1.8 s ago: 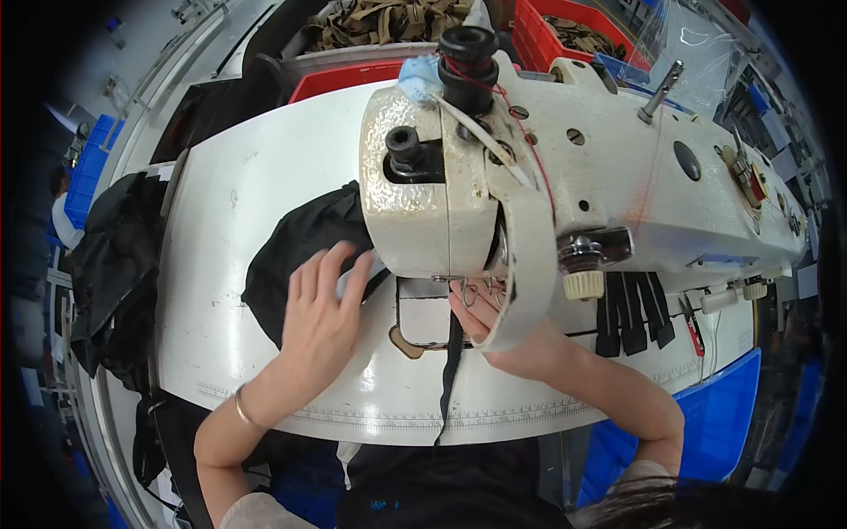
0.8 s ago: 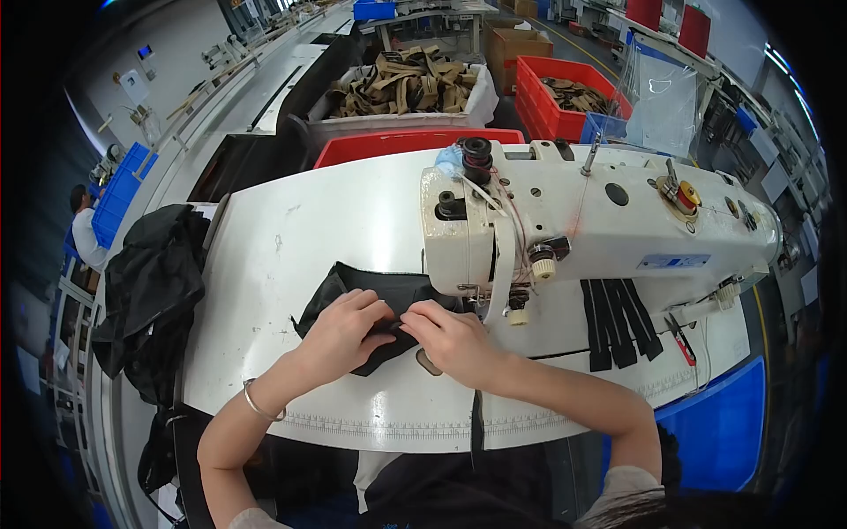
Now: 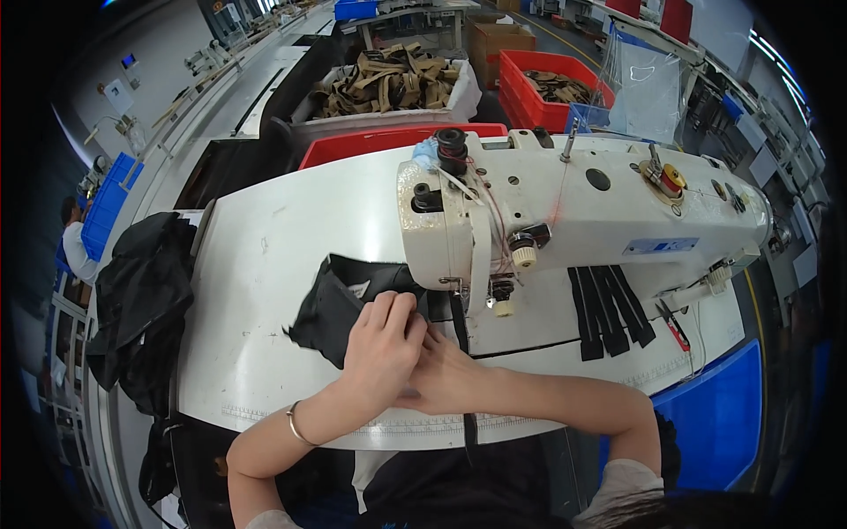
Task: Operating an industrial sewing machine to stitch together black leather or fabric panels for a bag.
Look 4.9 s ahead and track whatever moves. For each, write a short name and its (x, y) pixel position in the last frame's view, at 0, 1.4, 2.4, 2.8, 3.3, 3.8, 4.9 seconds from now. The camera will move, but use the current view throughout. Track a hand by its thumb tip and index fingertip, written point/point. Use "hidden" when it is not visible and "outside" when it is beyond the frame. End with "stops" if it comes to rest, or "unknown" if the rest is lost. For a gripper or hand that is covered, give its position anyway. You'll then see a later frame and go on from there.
black fabric zipper pouch: (351, 307) (327, 305) (316, 356) (318, 353) (325, 351) (327, 349) (330, 316)
left hand: (409, 340)/(414, 324) (409, 349)/(420, 331) (418, 371)/(428, 347) (425, 361)/(430, 342) (430, 367)/(441, 348) (431, 368)/(443, 348) (430, 348)/(442, 334)
right hand: (409, 402)/(393, 361) (461, 388)/(430, 375) (480, 386)/(482, 382) (482, 390)/(483, 385) (481, 385)/(479, 380) (479, 383)/(471, 374) (467, 383)/(457, 350)

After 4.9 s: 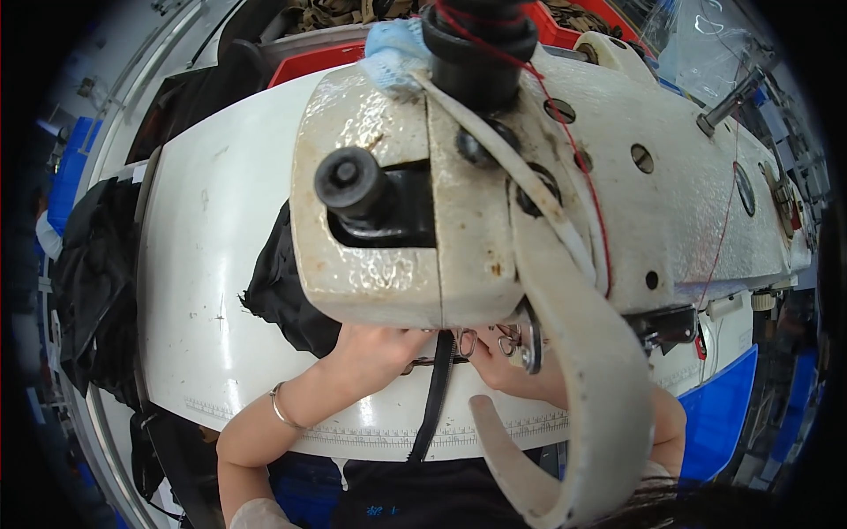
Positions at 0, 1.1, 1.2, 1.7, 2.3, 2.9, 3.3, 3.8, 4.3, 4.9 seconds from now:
black fabric zipper pouch: (285, 291) (303, 269) (307, 270) (303, 293) (309, 351) (302, 337) (371, 327) (401, 363) (379, 337) (384, 361)
left hand: (414, 334)/(430, 318) (411, 319)/(423, 300) (416, 326)/(425, 308) (400, 332)/(412, 308) (419, 376)/(434, 351) (417, 349)/(439, 329) (405, 419)/(414, 404) (413, 450)/(434, 442) (368, 412)/(385, 401) (430, 436)/(441, 417)
right hand: (459, 371)/(448, 331) (486, 332)/(461, 314) (491, 331)/(465, 307) (471, 350)/(458, 337) (479, 380)/(474, 362) (477, 355)/(467, 348) (479, 404)/(466, 385) (476, 430)/(465, 417) (482, 433)/(472, 419) (481, 435)/(474, 420)

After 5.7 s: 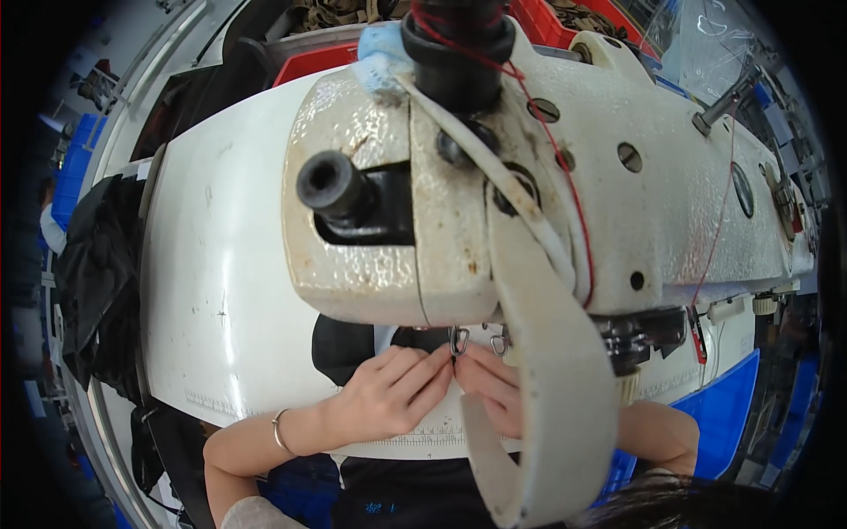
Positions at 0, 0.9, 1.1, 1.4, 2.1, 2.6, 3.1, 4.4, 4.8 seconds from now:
black fabric zipper pouch: (364, 341) hidden hidden hidden hidden (336, 332) (318, 270) (393, 446) (385, 449)
left hand: (425, 389)/(441, 367) (416, 343)/(427, 330) (397, 337)/(408, 314) (412, 369)/(427, 340) (405, 370)/(419, 346) (411, 349)/(429, 337) (412, 318)/(422, 301) (330, 417)/(342, 409) (318, 420)/(330, 413)
right hand: (481, 399)/(468, 373) (481, 358)/(475, 346) (475, 356)/(471, 345) (475, 349)/(480, 340) (478, 350)/(472, 337) (494, 322)/(487, 302) (485, 342)/(461, 324) (468, 439)/(475, 432) (474, 452)/(478, 443)

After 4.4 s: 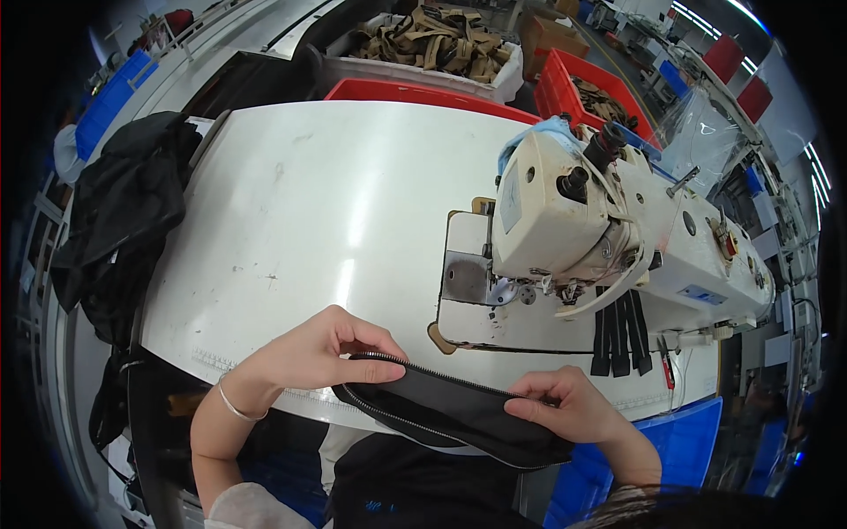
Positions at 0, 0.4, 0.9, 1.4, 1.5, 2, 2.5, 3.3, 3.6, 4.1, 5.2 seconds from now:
black fabric zipper pouch: (443, 410) (438, 412) (442, 432) (442, 435) (440, 436) (395, 336) (391, 345) (328, 330) (355, 341) (357, 338) (360, 284)
left hand: (397, 374)/(405, 372) (385, 377)/(394, 373) (366, 390)/(372, 388) (370, 397)/(375, 395) (366, 392)/(370, 389) (429, 446)/(427, 419) (417, 454)/(431, 438) (275, 255)/(275, 264) (322, 295)/(319, 291) (420, 330)/(426, 311) (459, 314)/(471, 287)
right hand: (506, 407)/(506, 406) (511, 418)/(509, 415) (520, 439)/(521, 437) (521, 443)/(523, 442) (518, 441)/(518, 440) (447, 419)/(439, 429) (447, 446)/(428, 452) (478, 475)/(482, 473) (458, 410)/(444, 392) (441, 388)/(434, 369) (512, 348)/(502, 337)

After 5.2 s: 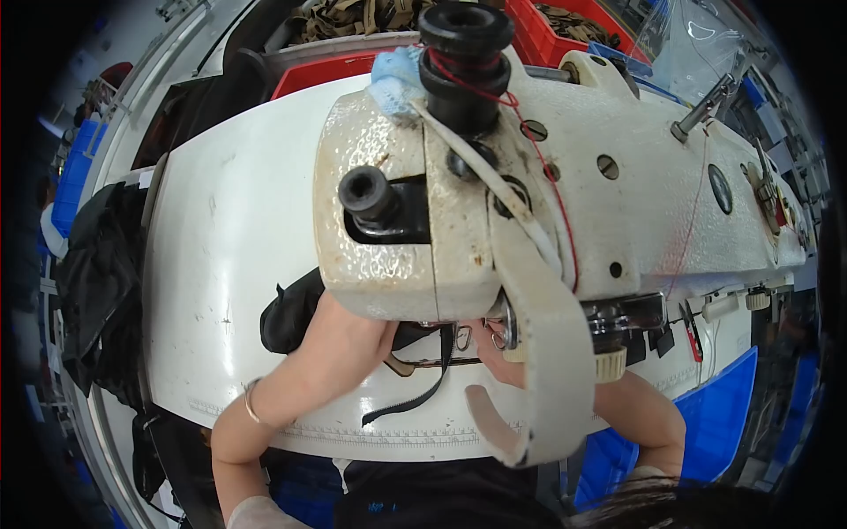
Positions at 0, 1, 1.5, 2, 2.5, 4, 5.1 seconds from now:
black fabric zipper pouch: (298, 315) (299, 342) (304, 366) (301, 341) (383, 365) (381, 369) (331, 337)
left hand: (419, 324)/(427, 288) (407, 358)/(428, 338) (424, 385)/(428, 368) (416, 344)/(433, 328) (415, 459)/(423, 453) (432, 444)/(449, 427) (420, 363)/(443, 341)
right hand: (495, 348)/(480, 338) (473, 379)/(463, 363) (472, 387)/(478, 378) (469, 368)/(459, 355) (478, 439)/(465, 423) (486, 448)/(477, 431) (479, 380)/(475, 369)

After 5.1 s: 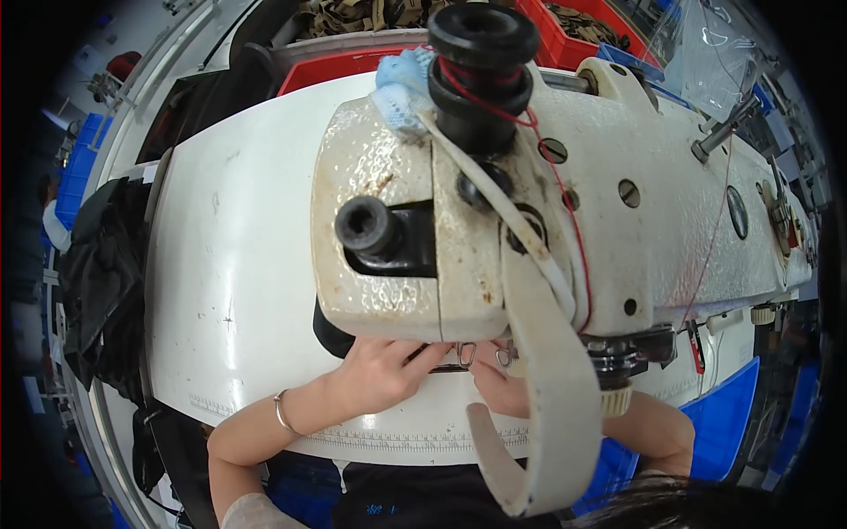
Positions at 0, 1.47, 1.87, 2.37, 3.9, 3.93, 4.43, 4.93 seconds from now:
black fabric zipper pouch: (333, 337) hidden (333, 342) (352, 214) (605, 417) (646, 430) (627, 430) (627, 430)
left hand: (421, 365)/(444, 344) (411, 367)/(426, 357) (421, 369)/(438, 351) (417, 317)/(430, 296) (417, 491)/(436, 483) (407, 482)/(426, 467) (445, 442)/(467, 434) (449, 455)/(465, 455)
right hand: (479, 383)/(476, 372) (482, 360)/(479, 350) (480, 353)/(472, 334) (489, 341)/(481, 325) (628, 475)/(621, 454) (671, 472)/(668, 450) (580, 440)/(606, 419) (644, 445)/(644, 450)

